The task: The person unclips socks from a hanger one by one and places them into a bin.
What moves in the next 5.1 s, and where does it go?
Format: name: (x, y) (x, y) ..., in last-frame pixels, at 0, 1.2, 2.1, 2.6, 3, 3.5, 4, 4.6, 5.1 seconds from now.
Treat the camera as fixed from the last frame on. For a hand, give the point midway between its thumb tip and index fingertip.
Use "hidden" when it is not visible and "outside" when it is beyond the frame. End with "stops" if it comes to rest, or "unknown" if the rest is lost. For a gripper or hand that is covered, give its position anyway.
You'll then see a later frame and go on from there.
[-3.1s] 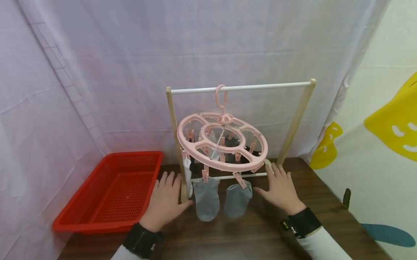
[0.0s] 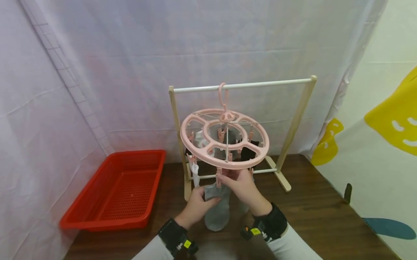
light grey sock: (218, 207) (217, 207) (209, 210) (195, 207) (167, 189) (142, 182) (135, 190) (132, 194) (136, 204)
left hand: (218, 193) (218, 192) (209, 198) (194, 192) (165, 176) (136, 167) (136, 174) (129, 173) (127, 171)

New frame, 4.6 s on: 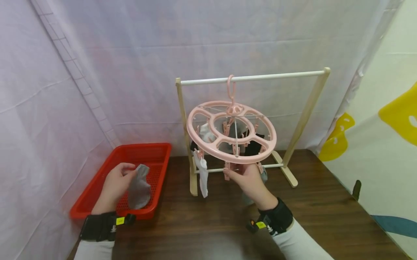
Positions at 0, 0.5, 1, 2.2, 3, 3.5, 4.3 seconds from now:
light grey sock: (139, 188) (144, 198) stops
left hand: (136, 167) (133, 164) (164, 163) (221, 151) (221, 151) (218, 149) (210, 147)
right hand: (224, 167) (224, 167) (225, 165) (226, 161) (225, 168) (242, 180) (269, 148)

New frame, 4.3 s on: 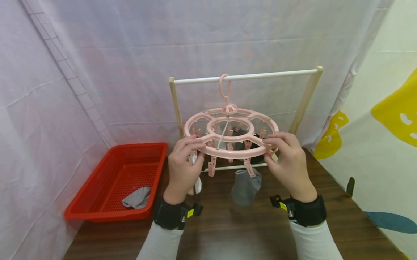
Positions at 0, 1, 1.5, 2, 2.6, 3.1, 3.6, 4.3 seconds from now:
grey sock: (246, 186) (246, 186) (246, 186) (246, 186) (246, 186) (246, 186) (246, 186) (228, 190)
left hand: (203, 147) (201, 148) (207, 149) (205, 148) (200, 147) (198, 159) (214, 176) (227, 184)
right hand: (263, 146) (256, 148) (247, 151) (250, 149) stops

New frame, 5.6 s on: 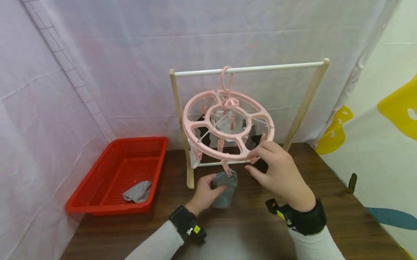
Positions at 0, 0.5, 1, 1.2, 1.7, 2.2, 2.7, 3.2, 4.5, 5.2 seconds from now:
grey sock: (225, 189) (222, 190) (221, 191) (221, 191) (222, 191) (223, 192) (224, 191) (223, 191) (222, 190) (213, 191)
left hand: (225, 184) (222, 182) (221, 181) (222, 181) (222, 181) (223, 182) (223, 182) (224, 182) (221, 183) (212, 186)
right hand: (245, 164) (235, 183) (227, 175) (223, 171) (220, 166) (221, 165) (221, 165) (221, 166) (222, 164) (224, 161)

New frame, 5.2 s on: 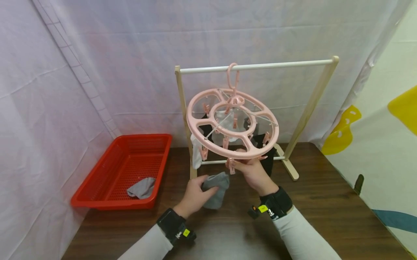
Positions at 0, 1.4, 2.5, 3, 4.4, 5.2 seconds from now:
grey sock: (217, 190) (159, 163) (143, 170) (145, 174) (147, 185) (147, 185)
left hand: (216, 184) (157, 157) (143, 161) (148, 168) (156, 157) (210, 147)

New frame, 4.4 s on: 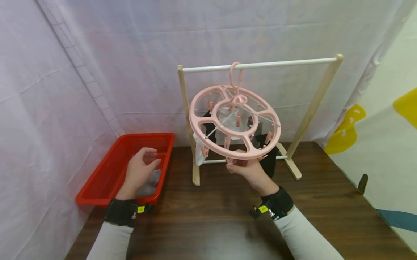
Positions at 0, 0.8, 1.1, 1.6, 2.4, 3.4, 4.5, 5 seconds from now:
left hand: (158, 155) (212, 146) (229, 154) (232, 153) (229, 149) (225, 145) (223, 145) (228, 145)
right hand: (226, 163) (229, 159) (229, 157) (229, 158) (228, 163) (273, 144) (270, 137) (262, 141)

